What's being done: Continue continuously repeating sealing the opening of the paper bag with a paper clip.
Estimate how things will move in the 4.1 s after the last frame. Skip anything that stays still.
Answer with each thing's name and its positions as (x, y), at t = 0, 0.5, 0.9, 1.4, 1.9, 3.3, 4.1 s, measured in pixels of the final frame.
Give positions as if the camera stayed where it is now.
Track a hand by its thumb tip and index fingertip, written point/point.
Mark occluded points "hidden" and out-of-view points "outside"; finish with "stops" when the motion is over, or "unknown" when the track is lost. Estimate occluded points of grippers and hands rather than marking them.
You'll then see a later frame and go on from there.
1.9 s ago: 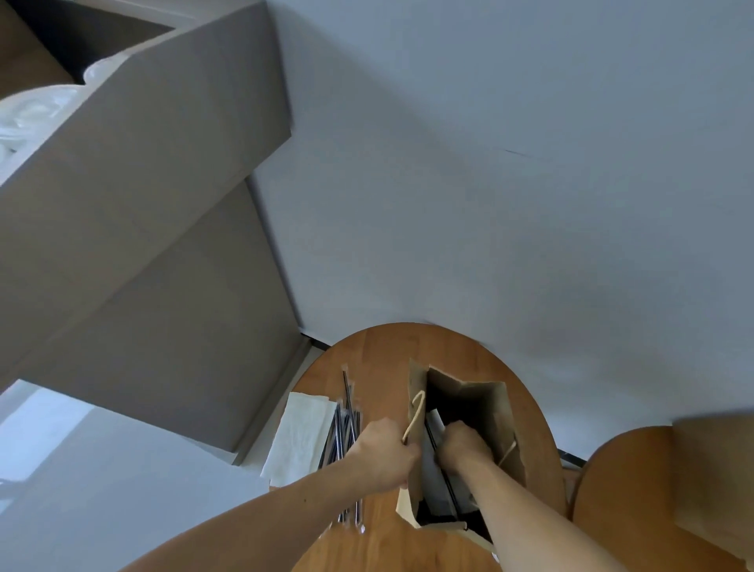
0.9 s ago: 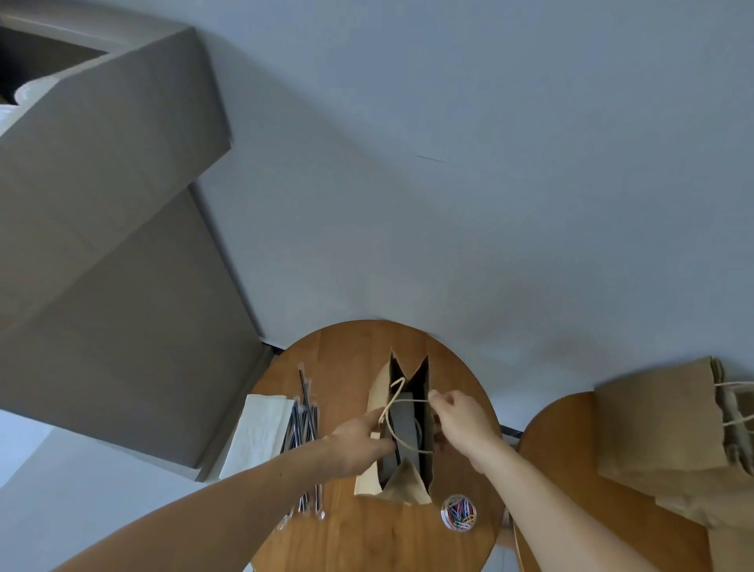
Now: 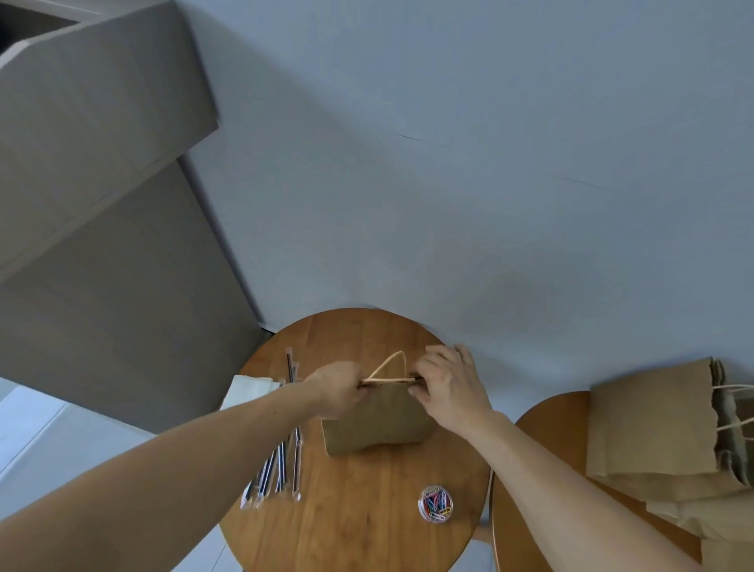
brown paper bag: (379, 413) (391, 409) (395, 412) (397, 413) (397, 413) (381, 412) (381, 411)
blue paper clip: hidden hidden hidden hidden (438, 498) (385, 373) (384, 372)
left hand: (367, 386)/(357, 397) (370, 374)/(371, 380) (367, 380)/(367, 389) (368, 386)/(373, 394) (369, 384)/(373, 391) (374, 376)/(376, 383) (371, 372)/(372, 378)
right hand: (412, 387)/(412, 374) (474, 383)/(467, 381) (439, 498)/(440, 512) (430, 499)/(438, 513) (438, 506)/(433, 499) (389, 372)/(384, 365) (387, 370)/(381, 370)

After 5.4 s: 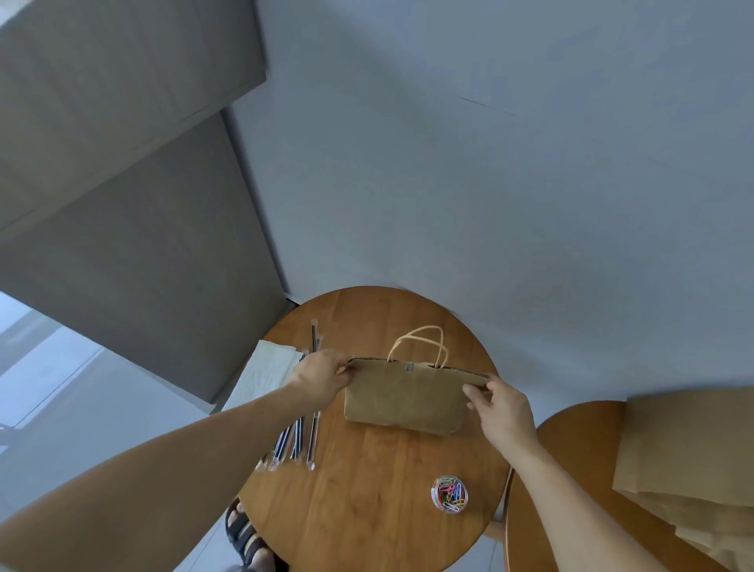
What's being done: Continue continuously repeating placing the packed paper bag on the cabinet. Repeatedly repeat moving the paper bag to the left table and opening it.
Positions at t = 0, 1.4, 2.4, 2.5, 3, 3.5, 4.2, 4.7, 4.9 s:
brown paper bag: (409, 395) outside (28, 15) (48, 19) (74, 21) outside stops
blue paper clip: (410, 368) hidden outside outside outside hidden hidden hidden hidden

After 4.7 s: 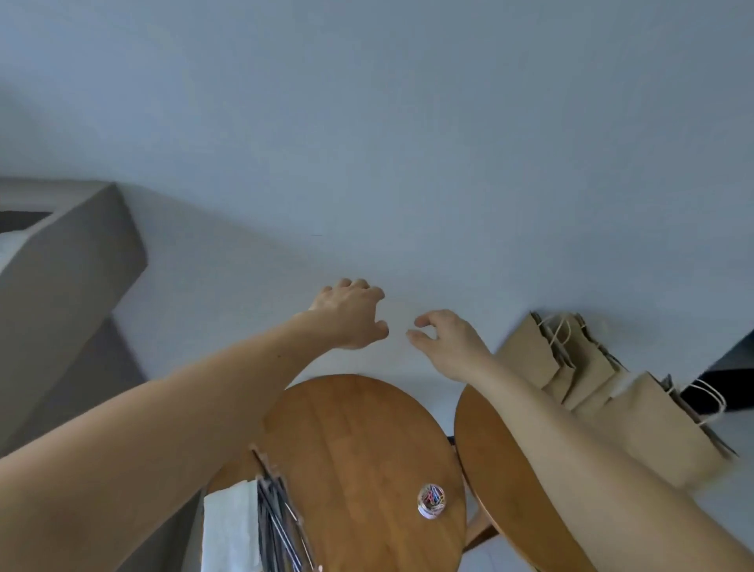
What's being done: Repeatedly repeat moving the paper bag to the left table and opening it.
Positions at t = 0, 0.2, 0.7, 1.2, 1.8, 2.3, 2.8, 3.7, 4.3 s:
brown paper bag: (657, 434) (657, 434) (657, 434) (673, 429) (682, 457) (515, 409) (365, 411) (354, 423) (351, 414)
left hand: (389, 321)/(380, 288) (473, 326)/(461, 297) (621, 368)/(612, 353) (632, 393)/(619, 379) (639, 396)/(625, 383) (467, 364)/(456, 344) (330, 399)/(320, 390) (359, 433)/(352, 428) (327, 424)/(320, 430)
right hand: (408, 329)/(414, 319) (496, 333)/(496, 324) (681, 402)/(684, 412) (712, 442)/(724, 452) (693, 440)/(706, 448) (537, 383)/(547, 388) (392, 391)/(398, 398) (359, 430)/(353, 402) (363, 409)/(370, 404)

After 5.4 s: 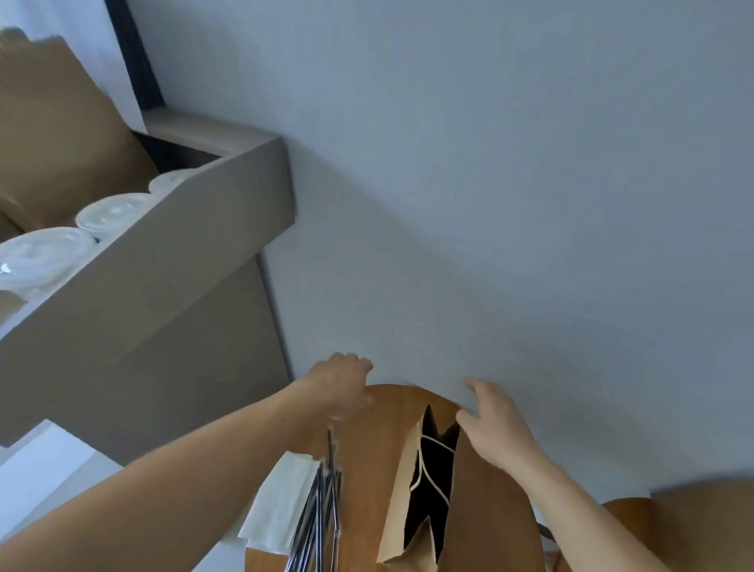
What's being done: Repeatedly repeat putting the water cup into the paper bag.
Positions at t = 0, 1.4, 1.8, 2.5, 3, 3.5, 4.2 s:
brown paper bag: (424, 495) (424, 495) (424, 495) (424, 495) (427, 503) (438, 518) (449, 513)
clear lidded water cup: (41, 262) (6, 258) (68, 132) (459, 369) (454, 393) (459, 445) (447, 500)
left hand: (369, 395)/(367, 364) outside (78, 150)/(88, 118) (397, 367)/(400, 336) (425, 504)/(406, 467) (401, 471)/(400, 493) (391, 477)/(398, 491)
right hand: (462, 408)/(465, 377) outside (11, 133)/(36, 34) (442, 378)/(462, 311) (436, 405)/(466, 350) (449, 470)/(452, 394) (454, 537)/(429, 458)

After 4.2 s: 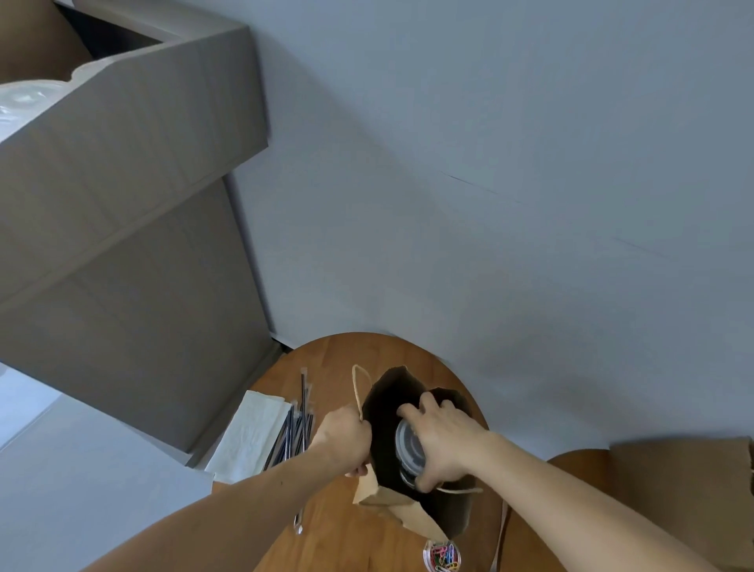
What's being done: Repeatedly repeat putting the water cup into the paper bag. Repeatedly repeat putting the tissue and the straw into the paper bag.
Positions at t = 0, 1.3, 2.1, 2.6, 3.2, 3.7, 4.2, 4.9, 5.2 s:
brown paper bag: (415, 460) (409, 463) (396, 452) stops
clear lidded water cup: (413, 448) (394, 456) hidden hidden hidden hidden hidden hidden hidden
white tissue: hidden hidden (250, 435) (250, 435) (250, 435) (247, 436) (255, 424) (262, 434) (262, 405)
left hand: (359, 424)/(365, 437) (379, 449)/(371, 449) (266, 364)/(264, 371) (228, 401)/(239, 400) (223, 410)/(233, 407) (220, 411)/(231, 407) (238, 401)/(239, 394) (270, 416)/(278, 414) (262, 404)/(263, 399)
right hand: (417, 483)/(400, 407) (389, 435)/(426, 451) (293, 370)/(289, 389) (254, 444)/(263, 456) (263, 444)/(265, 454) (267, 435)/(268, 444) (270, 419)/(274, 412) (286, 428)/(285, 425) (303, 436)/(310, 437)

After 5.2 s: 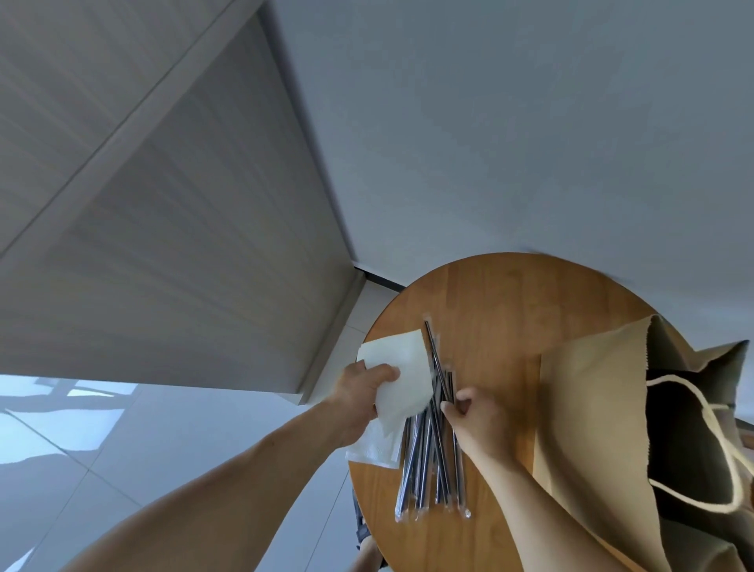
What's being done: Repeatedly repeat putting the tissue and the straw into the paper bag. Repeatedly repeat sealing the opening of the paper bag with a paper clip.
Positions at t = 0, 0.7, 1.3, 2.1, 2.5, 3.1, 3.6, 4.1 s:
brown paper bag: (636, 446) (636, 446) (636, 446) (636, 446) (638, 461) (643, 448) (640, 443) (638, 445)
white tissue: (398, 377) (438, 334) (652, 256) outside (735, 317) (638, 414) (615, 391) (694, 463)
wrapped black straw: (456, 442) (441, 341) (668, 261) outside (748, 313) (635, 426) (612, 402) (674, 475)
left hand: (398, 375)/(393, 366) (423, 328)/(432, 323) (672, 195)/(671, 200) (620, 473)/(589, 395) (643, 445)/(635, 471) (632, 447)/(623, 474) (626, 444)/(602, 470) (681, 466)/(638, 455)
right hand: (446, 400)/(454, 399) (443, 386)/(442, 394) (632, 272)/(660, 240) outside (713, 331)/(707, 332) (645, 434)/(644, 449) (609, 406)/(601, 421) outside

